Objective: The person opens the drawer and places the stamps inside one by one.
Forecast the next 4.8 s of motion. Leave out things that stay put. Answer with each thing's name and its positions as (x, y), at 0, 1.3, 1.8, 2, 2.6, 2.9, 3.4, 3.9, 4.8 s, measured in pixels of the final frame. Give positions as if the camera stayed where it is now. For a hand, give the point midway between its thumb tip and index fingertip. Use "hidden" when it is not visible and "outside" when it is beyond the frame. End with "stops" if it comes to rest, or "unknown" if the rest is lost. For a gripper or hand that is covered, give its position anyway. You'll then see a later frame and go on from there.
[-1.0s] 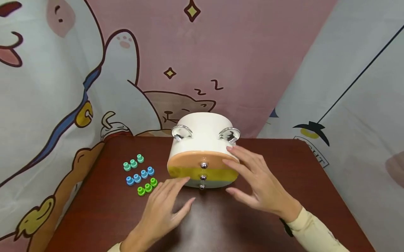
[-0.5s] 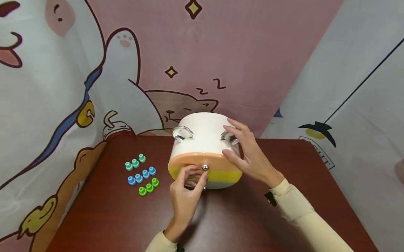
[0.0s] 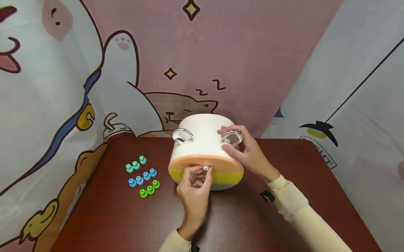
orange drawer: (206, 163) (207, 195) stops
lime green stamp: (143, 193) (143, 193) (143, 193) (143, 193) (143, 193) (143, 193) (143, 191) (140, 195) (146, 184)
left hand: (213, 169) (214, 209) (208, 219) (195, 221) (149, 195) (142, 190) (146, 190) (145, 194) (151, 185)

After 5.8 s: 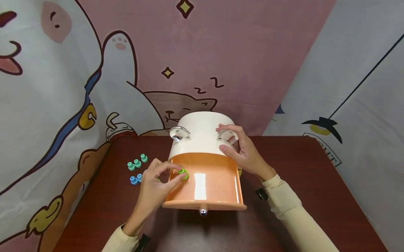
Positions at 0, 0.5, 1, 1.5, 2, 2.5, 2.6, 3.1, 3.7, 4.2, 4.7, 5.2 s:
lime green stamp: (150, 187) (150, 187) (150, 187) (150, 187) (150, 186) (151, 187) (152, 187) (149, 179) (180, 169) (199, 175) stops
left hand: (188, 174) (188, 175) (152, 171) (153, 181) (155, 186) (154, 186) (154, 185) (150, 180) (182, 170) (202, 175) (208, 176) (194, 174)

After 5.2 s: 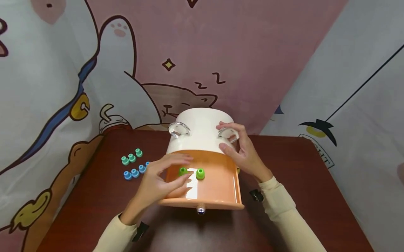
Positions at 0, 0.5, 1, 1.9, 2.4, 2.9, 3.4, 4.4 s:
lime green stamp: (152, 177) (152, 177) (151, 177) (154, 182) (149, 169) (176, 163) (206, 166) (219, 172)
left hand: (194, 171) (156, 165) (154, 175) (156, 179) (148, 168) (176, 161) (209, 165) (224, 173)

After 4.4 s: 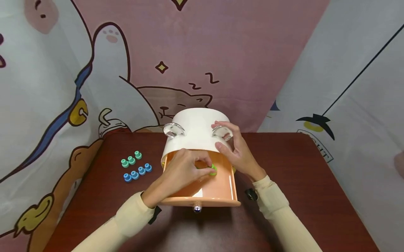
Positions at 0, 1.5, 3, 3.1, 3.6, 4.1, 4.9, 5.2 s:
orange drawer: (199, 195) (199, 195) (196, 177) (196, 173) (197, 160) stops
lime green stamp: (179, 172) (179, 172) (179, 158) (180, 155) hidden hidden hidden hidden
lime green stamp: (196, 173) (196, 173) (196, 158) (196, 155) hidden hidden hidden hidden
lime green stamp: (213, 170) (208, 169) (206, 157) (207, 155) hidden hidden hidden hidden
left hand: (218, 171) (151, 174) (199, 189) (200, 184) (202, 170) (197, 165) (202, 176) (205, 175)
right hand: (221, 134) (226, 165) (224, 148) (224, 149) (220, 153) stops

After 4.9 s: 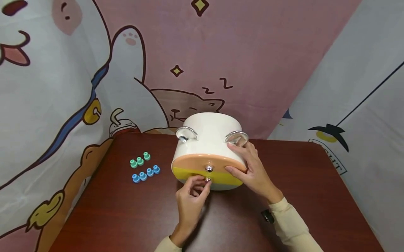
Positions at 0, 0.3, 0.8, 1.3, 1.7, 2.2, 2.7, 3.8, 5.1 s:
yellow drawer: (211, 177) (212, 178) (210, 178) (209, 186) (208, 194) (208, 201) stops
left hand: (213, 181) (216, 180) (216, 183) (215, 196) (213, 210) (212, 222) (173, 219) (136, 178) (142, 181)

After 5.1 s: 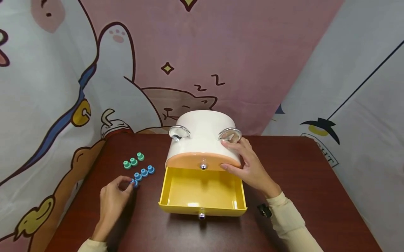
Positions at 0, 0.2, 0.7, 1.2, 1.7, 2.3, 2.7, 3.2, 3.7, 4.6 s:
blue stamp: (134, 183) (135, 178) (161, 180) (178, 186) (182, 188) stops
left hand: (136, 182) (137, 179) (161, 181) (180, 187) (185, 190) (187, 189) (176, 177) (154, 172) (144, 172) (140, 175)

